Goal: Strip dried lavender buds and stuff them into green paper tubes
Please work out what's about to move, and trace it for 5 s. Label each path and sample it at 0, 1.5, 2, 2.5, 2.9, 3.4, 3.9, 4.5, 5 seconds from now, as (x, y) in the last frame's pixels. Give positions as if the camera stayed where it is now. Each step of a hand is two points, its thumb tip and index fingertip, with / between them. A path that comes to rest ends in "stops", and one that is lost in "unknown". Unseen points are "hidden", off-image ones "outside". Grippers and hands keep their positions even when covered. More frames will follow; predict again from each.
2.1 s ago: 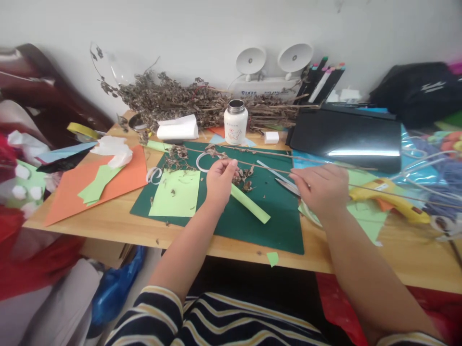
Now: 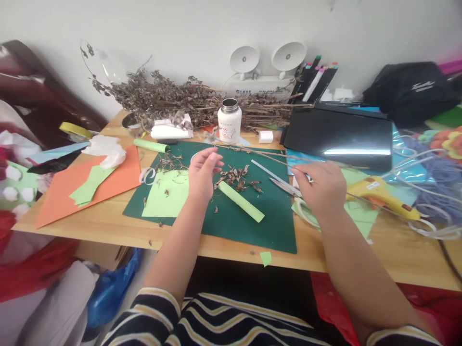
long dried lavender stem: (283, 163) (271, 177) (286, 162) (278, 170) (274, 176) (267, 175) stops
left hand: (217, 154)/(216, 151) (203, 154)/(206, 159) (214, 163)/(217, 168) (215, 155)/(217, 161) (206, 150)/(213, 157) (228, 162)/(230, 161) (203, 161)/(204, 147) (209, 155)/(209, 161) (212, 158)/(210, 163)
right hand: (294, 169)/(292, 172) (280, 182)/(287, 187) (295, 170)/(303, 183) (288, 175)/(294, 183) (285, 179)/(292, 183) (279, 181)/(273, 177) stops

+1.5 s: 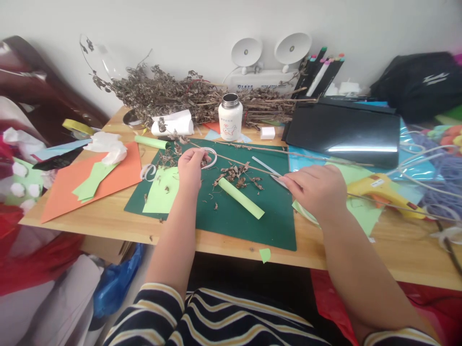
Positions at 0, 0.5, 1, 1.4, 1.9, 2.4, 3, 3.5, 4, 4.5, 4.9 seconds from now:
long dried lavender stem: (271, 174) (286, 158) (279, 166) (274, 173) (267, 172) stops
left hand: (203, 150)/(205, 155) (214, 159)/(217, 165) (214, 151)/(217, 158) (205, 146)/(212, 153) (227, 158)/(230, 158) (201, 158)/(204, 143) (208, 151)/(208, 157) (212, 154)/(209, 159) (238, 169)/(236, 170) (181, 145)/(185, 143) (179, 146)/(187, 149)
right hand: (280, 179)/(287, 185) (296, 167)/(304, 180) (289, 171)/(295, 180) (286, 175)/(293, 180) (279, 178)/(273, 174) stops

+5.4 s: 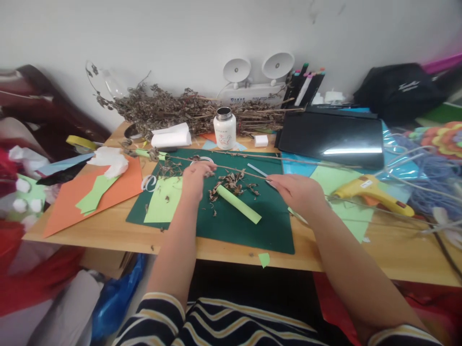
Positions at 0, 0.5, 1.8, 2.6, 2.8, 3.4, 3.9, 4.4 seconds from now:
long dried lavender stem: (264, 178) (264, 178) (264, 179) (281, 174) (284, 170) (288, 163) (265, 191) (262, 189)
left hand: (206, 167)/(209, 173) (185, 160)/(187, 158) (191, 157)/(192, 162) (203, 161)/(204, 168) (211, 166)/(211, 171) (222, 175)/(226, 169) (187, 159)/(195, 161) (128, 159)/(151, 158)
right hand: (274, 182)/(266, 179) (274, 183)/(267, 179) (275, 183)/(267, 180) (294, 176)/(286, 176) (296, 173)/(290, 177) (303, 172)/(298, 172) (272, 194)/(273, 193) (277, 192)/(266, 188)

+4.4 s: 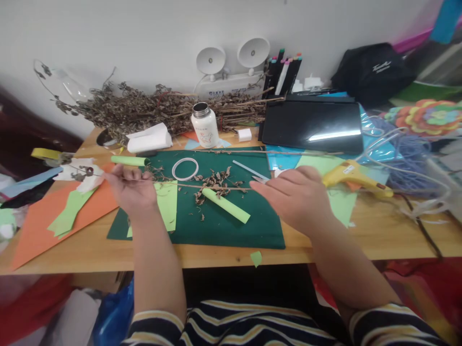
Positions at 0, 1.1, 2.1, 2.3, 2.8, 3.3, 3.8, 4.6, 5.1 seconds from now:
long dried lavender stem: (247, 189) (269, 171) (310, 150) (312, 149) (306, 150) (282, 153) (288, 151) (276, 148) (296, 145)
small dried lavender bud cluster: hidden hidden hidden hidden hidden (245, 208) (264, 207) (246, 203) (255, 197)
left hand: (95, 174)/(121, 170) (228, 185)/(240, 174) (243, 207)/(241, 209) (239, 203)/(236, 208) (230, 193)/(226, 200) (250, 204)/(242, 210) (223, 186)/(219, 192) (252, 203)/(248, 206) (213, 176)/(212, 171)
right hand: (261, 192)/(250, 188) (273, 169)/(264, 173) (300, 154)/(288, 165) (299, 153)/(290, 164) (293, 152)/(285, 164) (265, 170)/(262, 182) (277, 162)/(279, 180) (265, 167)/(265, 182) (285, 147)/(288, 167)

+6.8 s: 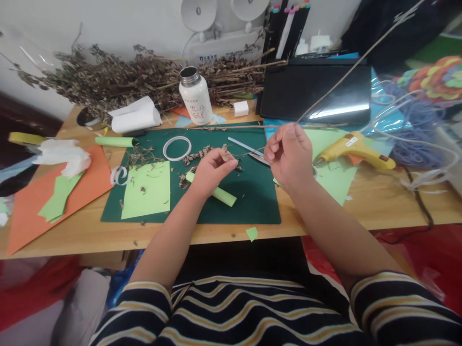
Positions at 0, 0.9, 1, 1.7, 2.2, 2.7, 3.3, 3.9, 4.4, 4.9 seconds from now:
long dried lavender stem: (309, 110) (314, 107) (319, 106) (325, 104) (193, 41) (153, 46) (164, 67) stops
small dried lavender bud cluster: (230, 157) (233, 173) hidden hidden hidden hidden hidden (232, 164) stops
left hand: (238, 161)/(231, 162) (236, 180)/(228, 183) (230, 181)/(223, 184) (218, 162)/(218, 163) (223, 162)/(223, 162) (227, 167)/(227, 167) (230, 170)/(226, 171) (234, 167)/(233, 164) (230, 162)/(226, 160) (232, 169)/(229, 166)
right hand: (290, 115)/(280, 140) (295, 112)/(286, 139) (308, 107)/(301, 133) (316, 112)/(303, 131) (260, 66)/(260, 76) (232, 45)/(235, 57) (225, 173)/(222, 163) (233, 167)/(237, 158) (235, 162)/(237, 161) (233, 164)/(233, 168)

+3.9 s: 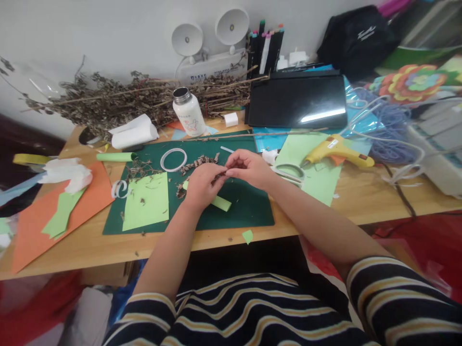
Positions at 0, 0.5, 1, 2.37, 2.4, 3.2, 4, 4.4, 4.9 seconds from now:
left hand: (227, 175)/(227, 172) (222, 170)/(220, 168) (225, 176)/(222, 174) (220, 171)/(219, 170) (220, 171)/(220, 170) (224, 173)/(226, 173) (226, 171)/(221, 178) (219, 167)/(220, 171) (226, 170)/(223, 177)
right hand: (225, 175)/(229, 166) (227, 170)/(229, 169) (225, 172)/(226, 175) (229, 174)/(241, 180) (228, 174)/(238, 179) (228, 176)/(227, 175) (230, 175)/(225, 178) (230, 169)/(230, 174) (229, 172)/(229, 174)

